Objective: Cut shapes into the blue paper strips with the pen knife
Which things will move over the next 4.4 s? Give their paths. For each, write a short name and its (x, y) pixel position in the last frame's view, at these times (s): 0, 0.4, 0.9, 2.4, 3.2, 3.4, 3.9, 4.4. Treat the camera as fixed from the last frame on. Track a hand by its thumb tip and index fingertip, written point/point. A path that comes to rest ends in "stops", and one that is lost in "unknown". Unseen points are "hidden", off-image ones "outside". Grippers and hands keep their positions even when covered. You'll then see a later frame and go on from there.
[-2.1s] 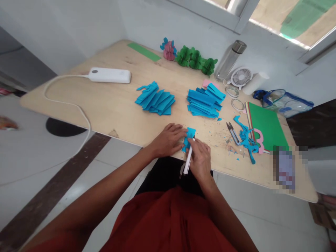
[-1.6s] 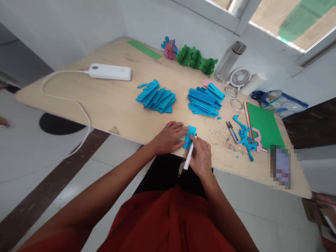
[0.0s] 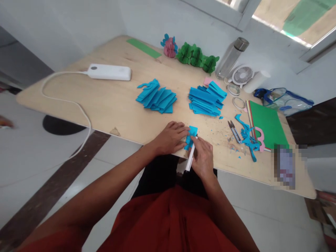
white pen knife: (191, 154) (190, 154) (190, 154) (189, 155) (189, 156) (189, 155) (189, 155) (214, 145)
left hand: (185, 143)/(189, 136) (184, 141)/(188, 137) (182, 137)/(189, 135) (186, 140)/(190, 136) (187, 140)/(191, 135) (187, 140)/(191, 135) (187, 142)/(191, 137) (187, 143)/(191, 137)
right hand: (193, 151)/(190, 137) (190, 148)/(189, 137) (192, 150)/(189, 137) (189, 148)/(188, 138) (189, 148)/(188, 138) (189, 148)/(188, 138) (189, 148)/(188, 138) (201, 137)/(197, 131)

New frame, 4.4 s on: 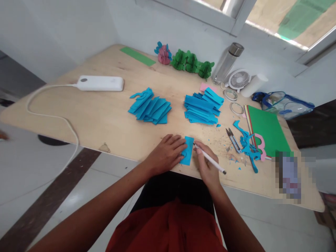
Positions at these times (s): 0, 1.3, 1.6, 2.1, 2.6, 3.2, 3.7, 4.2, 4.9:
white pen knife: (211, 160) (202, 141) (203, 141) (203, 143) (204, 149) (205, 153) (206, 157) stops
right hand: (197, 151)/(193, 144) (190, 137)/(188, 139) (190, 137)/(189, 139) (191, 139)/(189, 141) (192, 143)/(190, 144) (193, 147)/(191, 147) (195, 152)/(193, 152) (195, 154)/(193, 154) (194, 155)/(192, 156)

